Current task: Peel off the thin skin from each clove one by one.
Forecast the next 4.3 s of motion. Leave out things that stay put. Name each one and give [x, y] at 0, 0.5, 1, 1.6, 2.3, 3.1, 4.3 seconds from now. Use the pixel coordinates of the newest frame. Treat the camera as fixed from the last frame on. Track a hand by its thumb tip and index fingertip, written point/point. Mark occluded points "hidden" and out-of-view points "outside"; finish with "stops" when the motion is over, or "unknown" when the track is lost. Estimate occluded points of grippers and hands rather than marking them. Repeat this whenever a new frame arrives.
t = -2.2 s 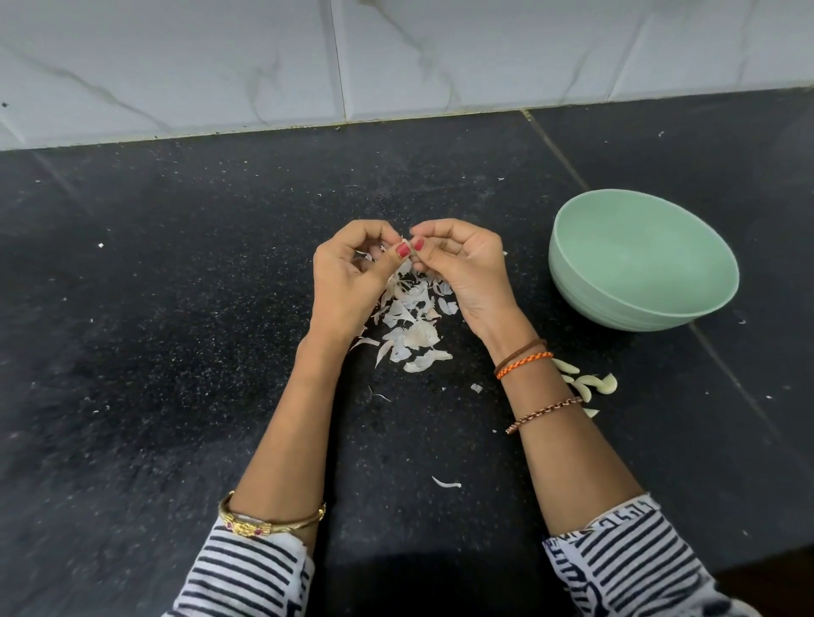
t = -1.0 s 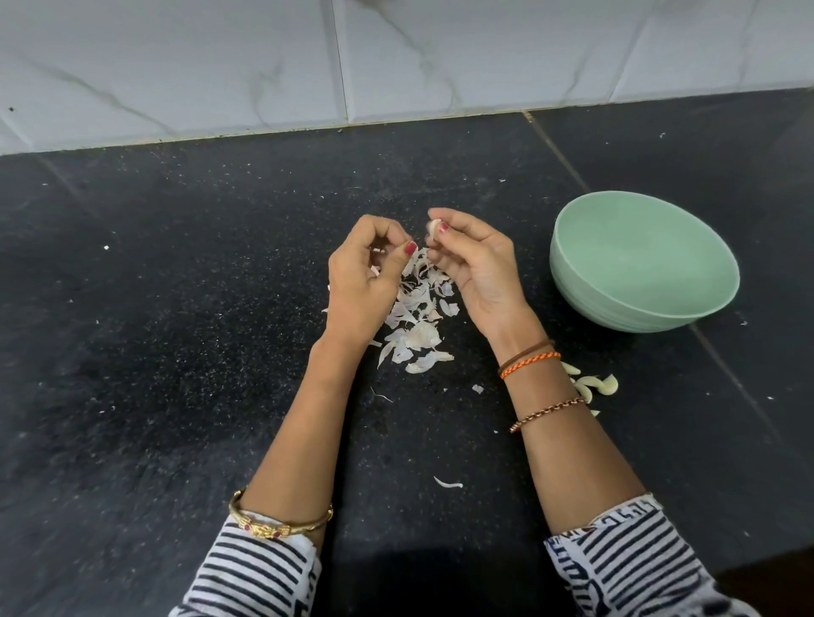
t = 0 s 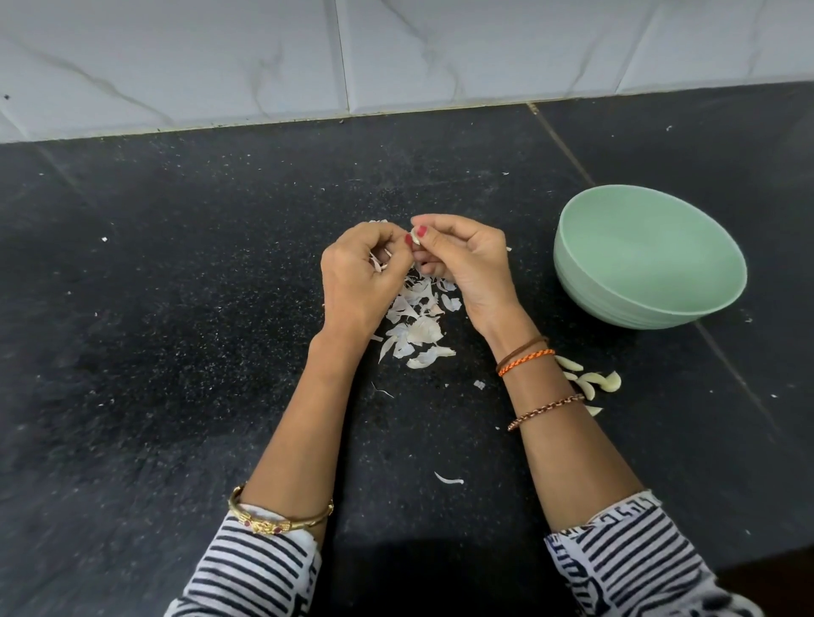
left hand: [401, 236]/[405, 242] [357, 232]/[367, 255] [405, 230]/[410, 217] [405, 229]/[414, 222] [375, 235]/[383, 259] [380, 247]/[388, 237] [386, 280]/[404, 268]
right hand: [415, 233]/[410, 222] [412, 243]/[401, 229] [422, 230]/[416, 227] [423, 231]/[415, 225] [426, 243]/[418, 242] [447, 228]/[429, 221] [541, 334]/[529, 322]

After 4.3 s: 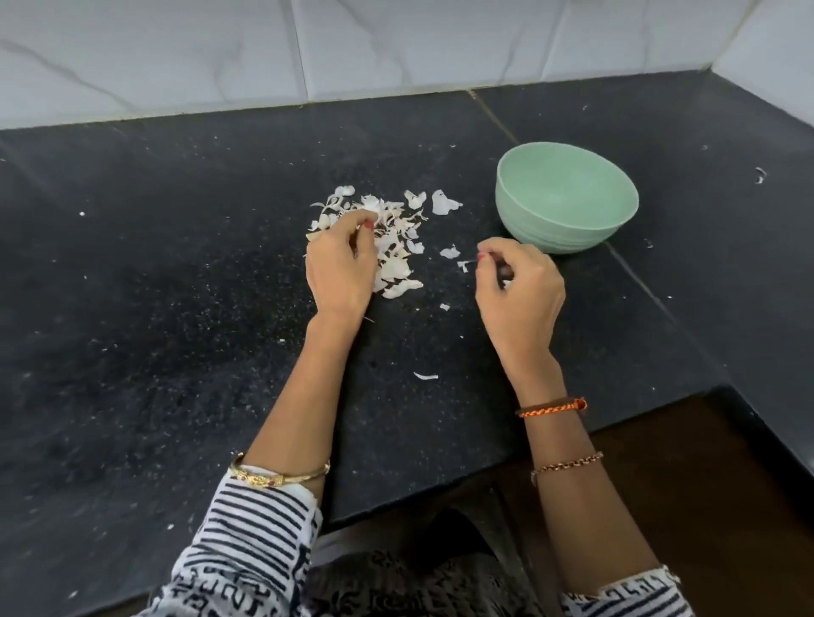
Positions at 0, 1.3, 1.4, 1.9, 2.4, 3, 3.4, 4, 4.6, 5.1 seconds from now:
garlic clove: hidden hidden hidden [322, 233] [335, 196] [346, 189] [348, 189] [351, 189] [358, 197] [374, 172]
left hand: [358, 224]/[372, 215] [287, 224]/[306, 186] [286, 224]/[303, 184] [293, 224]/[308, 201] [322, 199]/[334, 190] [335, 195]/[352, 188] [338, 189]/[354, 189] [351, 190]/[357, 189] [365, 198]/[357, 205] [351, 186]/[343, 222]
right hand: [488, 253]/[478, 246] [365, 203]/[348, 187] [339, 199]/[326, 195] [323, 215]/[318, 213] [336, 181]/[335, 187] [347, 174]/[345, 182] [346, 181]/[346, 187] [353, 184]/[349, 185] [354, 196]/[350, 185] [372, 185]/[370, 161]

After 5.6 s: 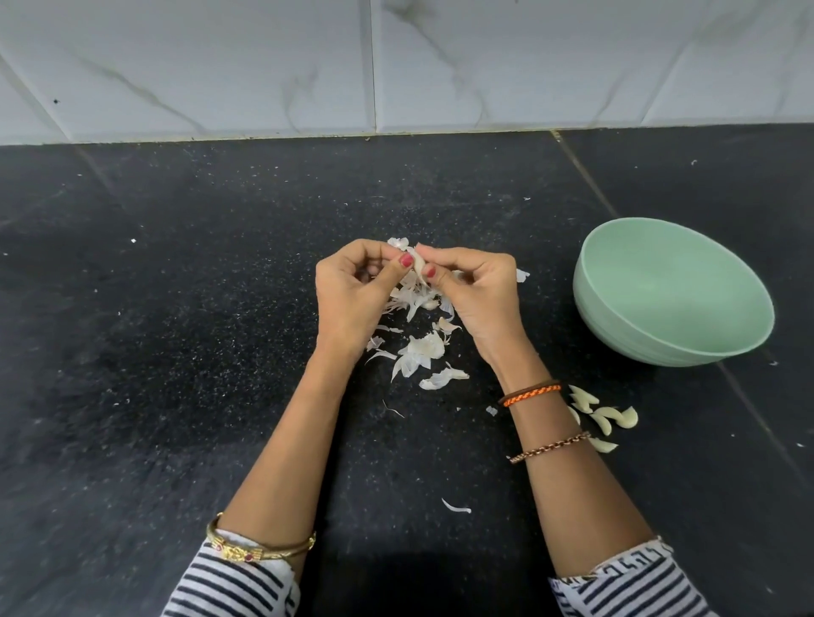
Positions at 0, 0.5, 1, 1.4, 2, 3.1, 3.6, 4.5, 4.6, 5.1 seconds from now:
garlic clove: [417, 262] [412, 259] [416, 269] [424, 258] [430, 244] [436, 242] [423, 267] [452, 244] [439, 252] [427, 273]
left hand: [410, 256]/[406, 255] [404, 253]/[407, 251] [410, 257]/[411, 261] [414, 260]/[419, 267] [407, 254]/[406, 286] [412, 256]/[405, 291] [414, 268]/[423, 264] [383, 268]/[375, 284] [394, 265]/[389, 294] [422, 267]/[428, 260]
right hand: [420, 271]/[426, 239] [409, 262]/[409, 239] [409, 275]/[410, 260] [416, 261]/[417, 251] [435, 247]/[423, 236] [444, 243]/[426, 237] [439, 253]/[427, 259] [461, 240]/[439, 236] [452, 243]/[433, 245] [441, 252]/[430, 258]

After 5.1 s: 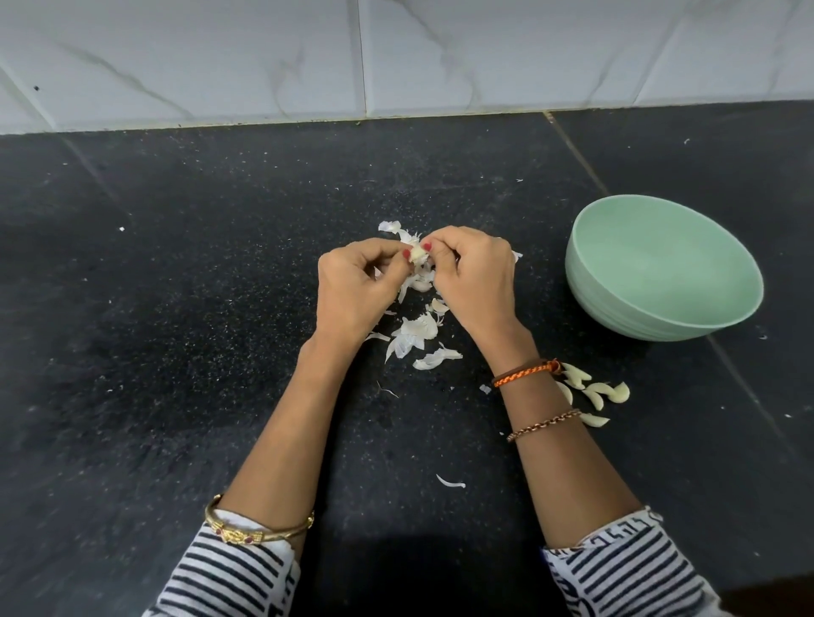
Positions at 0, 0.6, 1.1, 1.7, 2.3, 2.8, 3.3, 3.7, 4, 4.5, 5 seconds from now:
garlic clove: [418, 254] [411, 253] [421, 234] [412, 243] [422, 250] [418, 233] [411, 247] [412, 256] [434, 250] [440, 237] [430, 247]
left hand: [413, 247]/[419, 241] [404, 241]/[406, 243] [419, 246]/[411, 238] [400, 243]/[402, 238] [388, 234]/[400, 239] [419, 243]/[421, 236] [409, 252]/[412, 261] [411, 263]/[404, 274] [410, 254]/[405, 266] [374, 243]/[367, 270] [425, 243]/[431, 235]
right hand: [433, 233]/[422, 239] [419, 234]/[405, 235] [428, 231]/[419, 218] [423, 239]/[413, 235] [421, 255]/[421, 257] [425, 235]/[415, 223] [420, 244]/[410, 235] [423, 247]/[408, 246] [418, 249]/[416, 252] [437, 231]/[425, 219] [428, 229]/[429, 242]

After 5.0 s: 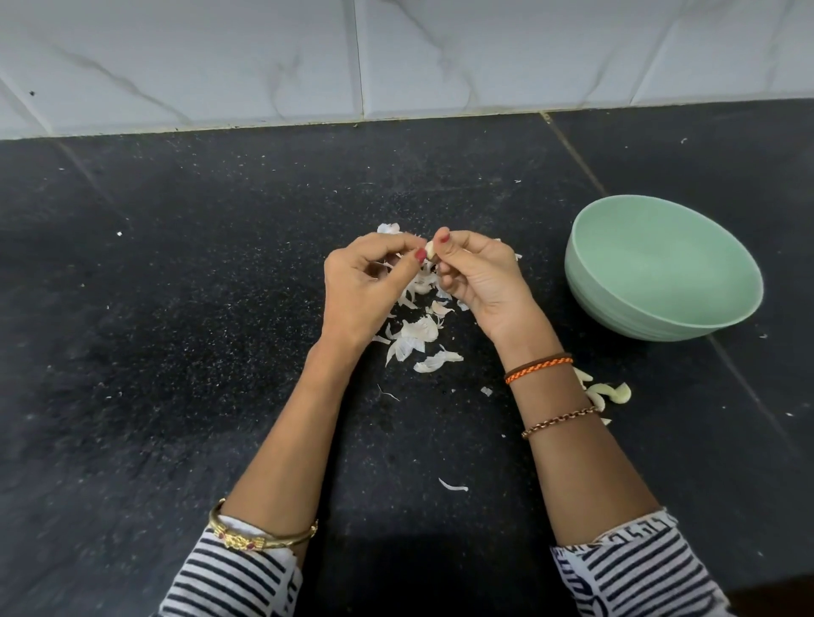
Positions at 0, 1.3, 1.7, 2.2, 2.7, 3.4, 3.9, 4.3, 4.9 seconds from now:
garlic clove: [430, 249] [429, 265] [424, 247] [419, 251] [423, 260] [429, 235] [396, 241] [404, 239] [407, 262]
left hand: [425, 246]/[431, 237] [386, 245]/[393, 257] [403, 238]/[410, 227] [417, 245]/[412, 238] [419, 261]/[432, 236] [415, 234]/[416, 238] [377, 224]/[382, 258] [385, 225]/[393, 255] [373, 225]/[376, 242]
right hand: [428, 231]/[429, 244] [425, 254]/[423, 262] [428, 252]/[424, 242] [424, 251]/[420, 248] [420, 270]/[409, 254] [426, 239]/[425, 226] [409, 241]/[400, 236] [405, 239]/[405, 243] [408, 268]/[406, 229]

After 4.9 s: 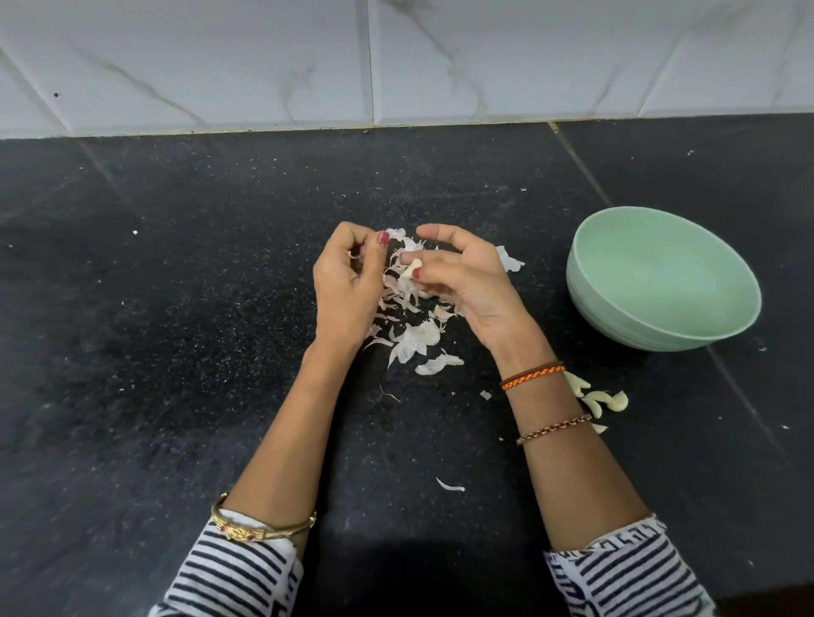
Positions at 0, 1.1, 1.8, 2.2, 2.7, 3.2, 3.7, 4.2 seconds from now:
garlic clove: [412, 267] [449, 242] [475, 322] [473, 326] [582, 374] [576, 384] [570, 393] [570, 393]
left hand: [380, 231]/[382, 248] [426, 265]/[409, 308] [466, 320]/[462, 301] [464, 335]/[463, 336] [440, 318]/[443, 316] [403, 306]/[430, 295] [347, 284]/[377, 249] [364, 252]/[374, 229]
right hand: [413, 273]/[411, 236] [451, 245]/[457, 227] [484, 322]/[482, 311] [484, 329]/[481, 322] [586, 376]/[587, 365] [581, 372]/[568, 353] [430, 286]/[415, 273] [421, 249]/[412, 253]

